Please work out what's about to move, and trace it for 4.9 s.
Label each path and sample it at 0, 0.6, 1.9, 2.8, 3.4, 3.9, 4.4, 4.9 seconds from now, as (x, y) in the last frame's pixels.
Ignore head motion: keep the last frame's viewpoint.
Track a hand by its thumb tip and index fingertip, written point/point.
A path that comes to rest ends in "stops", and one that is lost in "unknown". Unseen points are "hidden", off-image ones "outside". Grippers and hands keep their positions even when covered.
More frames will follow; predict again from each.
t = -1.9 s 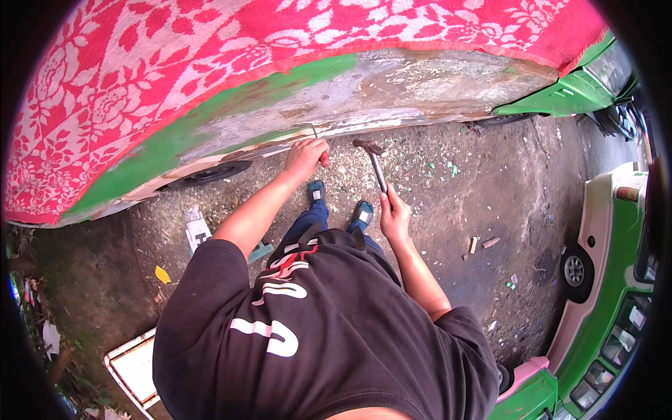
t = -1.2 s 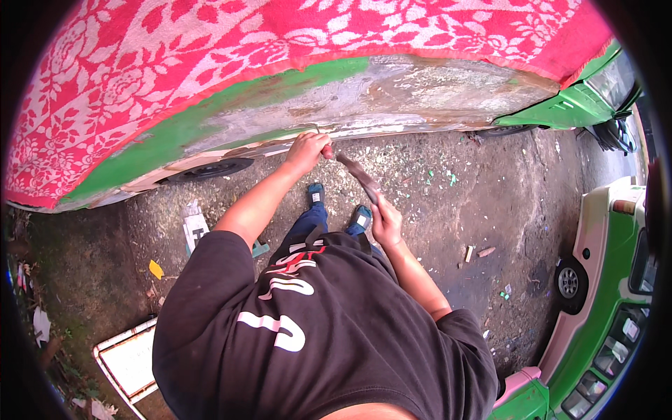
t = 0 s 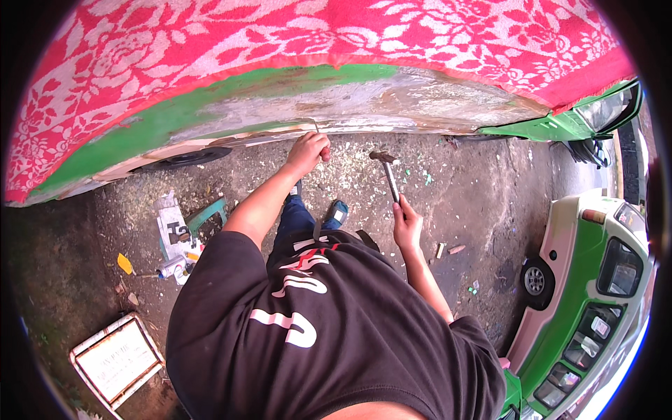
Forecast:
metal hammer: (392, 182) (357, 172) (365, 175) (367, 163) (372, 163) (376, 170) (374, 173) (342, 177)
red-handled screwdriver: (323, 150) (325, 146) (328, 140) (324, 132) (317, 148) (320, 147) (324, 154) (324, 152)
left hand: (323, 152)/(325, 148) (323, 147)/(328, 142) (325, 140)/(330, 137) (323, 131)/(327, 130) (319, 149)/(321, 144) (320, 145)/(322, 142) (322, 153)/(327, 147) (324, 150)/(327, 146)
right hand: (396, 205)/(401, 195) (370, 192)/(371, 179) (369, 196)/(369, 178) (369, 186)/(370, 167) (378, 189)/(381, 170) (384, 196)/(386, 176) (383, 198)/(384, 178) (362, 200)/(355, 183)

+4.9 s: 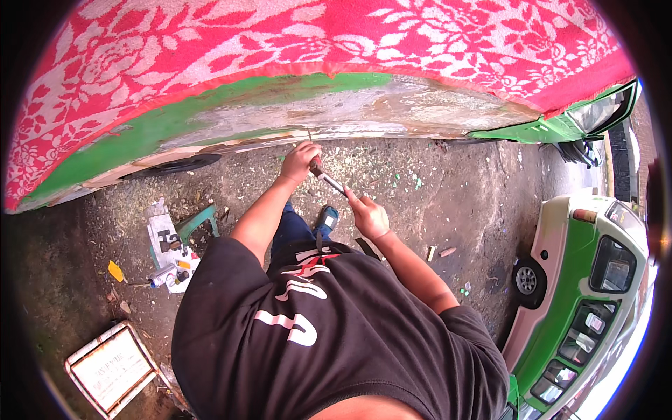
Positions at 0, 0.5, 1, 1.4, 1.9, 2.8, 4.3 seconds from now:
metal hammer: (334, 184) (352, 186) (337, 182) (349, 174) (356, 177) (334, 179) (363, 180)
red-handled screwdriver: (315, 159) (314, 155) (313, 150) (299, 148) (310, 156) (311, 148) (317, 156)
left hand: (315, 156)/(317, 153) (313, 154)/(317, 148) (316, 148)/(318, 145) (298, 151)/(303, 149) (310, 154)/(314, 149) (313, 147)/(313, 146) (316, 156)/(320, 149)
right hand: (354, 206)/(347, 190) (363, 210)/(361, 192) (355, 204)/(350, 186) (360, 199)/(359, 180) (366, 202)/(367, 183) (352, 202)/(347, 186) (371, 205)/(373, 187)

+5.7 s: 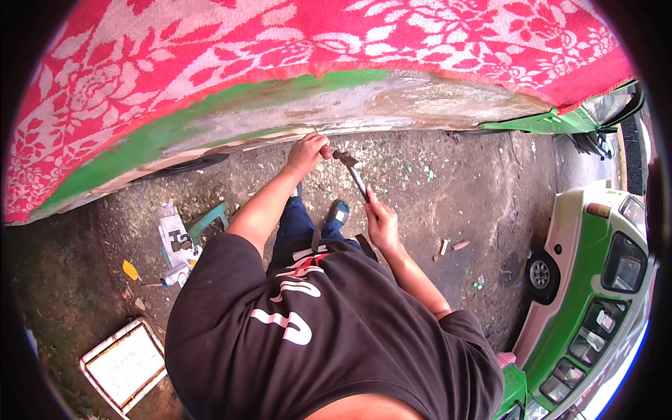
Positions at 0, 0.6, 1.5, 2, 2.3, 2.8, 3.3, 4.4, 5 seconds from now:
metal hammer: (358, 182) (370, 176) (401, 177) (395, 175) (400, 190) (389, 192) (388, 198) (371, 207) (371, 204)
red-handled screwdriver: (324, 150) (324, 150) (352, 140) (348, 152) (351, 158) (349, 162) (345, 163) (347, 161) (349, 151)
left hand: (322, 149)/(326, 143) (323, 149)/(327, 145) (338, 140)/(346, 139) (337, 150)/(345, 148) (340, 155)/(349, 154) (345, 167)/(347, 160) (341, 168)/(343, 161) (344, 162)/(343, 158) (349, 154)/(345, 150)
right hand: (368, 206)/(369, 188) (375, 201)/(378, 183) (389, 198)/(398, 185) (388, 196)/(396, 183) (392, 208)/(399, 197) (382, 211)/(389, 200) (382, 216)/(388, 206) (358, 223)/(367, 215) (349, 215)/(359, 209)

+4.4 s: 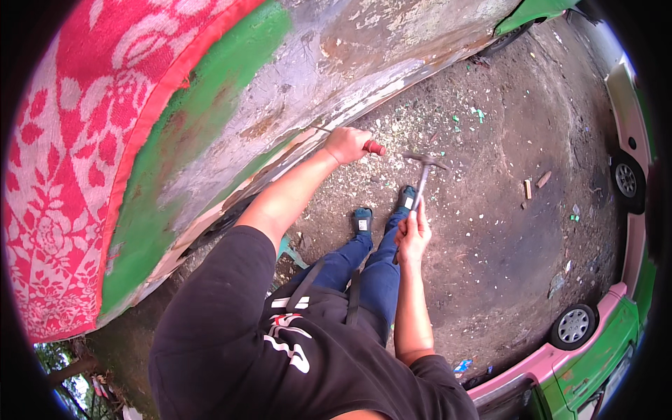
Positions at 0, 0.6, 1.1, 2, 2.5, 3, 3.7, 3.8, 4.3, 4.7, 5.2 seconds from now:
metal hammer: (421, 187) (419, 183) (423, 196) (417, 202) (430, 195) (442, 159) (443, 166) (443, 166) (437, 156) (429, 152) (422, 147)
red-handled screwdriver: (370, 146) (365, 133) (358, 162) (369, 158) (381, 150) (387, 130) (384, 132) (385, 132) (385, 126) stops
left hand: (368, 148)/(363, 145) (368, 136)/(361, 134) (368, 164)/(361, 157) (377, 163)/(365, 154) (378, 156)/(374, 150) (379, 132)/(377, 130) (374, 132)/(375, 133) (374, 132)/(374, 133) (375, 127)/(375, 128) stops
right hand: (413, 214)/(421, 199) (398, 209)/(408, 195) (411, 223)/(421, 209) (409, 230)/(416, 215) (421, 220)/(428, 208) (432, 179)/(438, 169) (426, 182)/(429, 174) (432, 182)/(436, 174) (425, 171)/(429, 163) (425, 171)/(429, 162) (420, 167)/(422, 156)

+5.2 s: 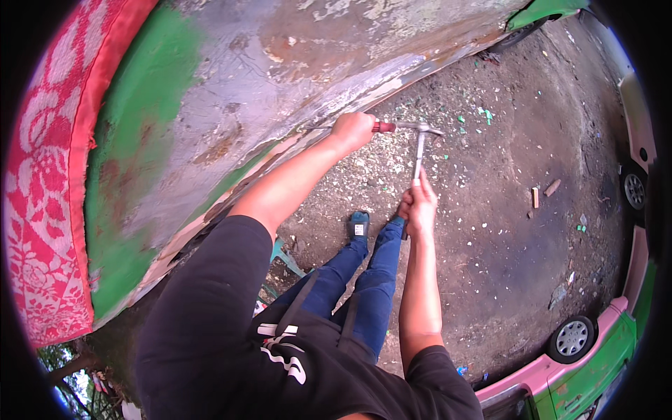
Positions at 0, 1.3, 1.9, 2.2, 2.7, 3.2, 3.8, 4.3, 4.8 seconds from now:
metal hammer: (419, 155) (439, 174) (459, 170) (423, 161) (420, 159) (419, 151) (453, 143) (446, 146) (470, 159)
right hand: (415, 179)/(419, 166) (429, 201)/(438, 186) (444, 192)/(451, 179) (417, 185)/(423, 172) (415, 182)/(417, 170) (416, 174)/(419, 161) (445, 164)/(450, 152) (439, 169)/(442, 156) (452, 177)/(462, 166)

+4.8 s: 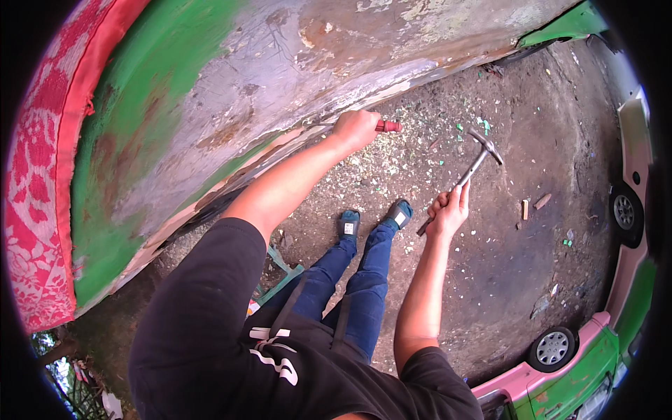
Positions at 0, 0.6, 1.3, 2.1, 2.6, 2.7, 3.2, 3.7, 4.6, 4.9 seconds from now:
metal hammer: (472, 169) (424, 156) (459, 166) (443, 166) (448, 161) (433, 157) (443, 152) (441, 176) (449, 160) (462, 160)
red-handled screwdriver: (383, 125) (385, 125) (384, 122) (380, 123) (378, 120) (377, 124) (377, 125) (371, 140) (359, 117) (359, 113)
left hand: (375, 130)/(371, 128) (376, 130)/(374, 128) (373, 127)/(372, 127) (373, 127)/(370, 126) (372, 124)/(370, 124) (372, 127)/(369, 126) (374, 131)/(371, 127) (370, 141)/(365, 135) (365, 117)/(356, 115) (370, 112)/(354, 114)
right hand: (454, 185)/(463, 175) (416, 182)/(422, 169) (442, 184)/(450, 175) (430, 188)/(439, 176) (433, 182)/(444, 170) (425, 184)/(432, 168) (432, 177)/(440, 163) (430, 204)/(438, 189) (421, 194)/(439, 173) (428, 192)/(448, 169)

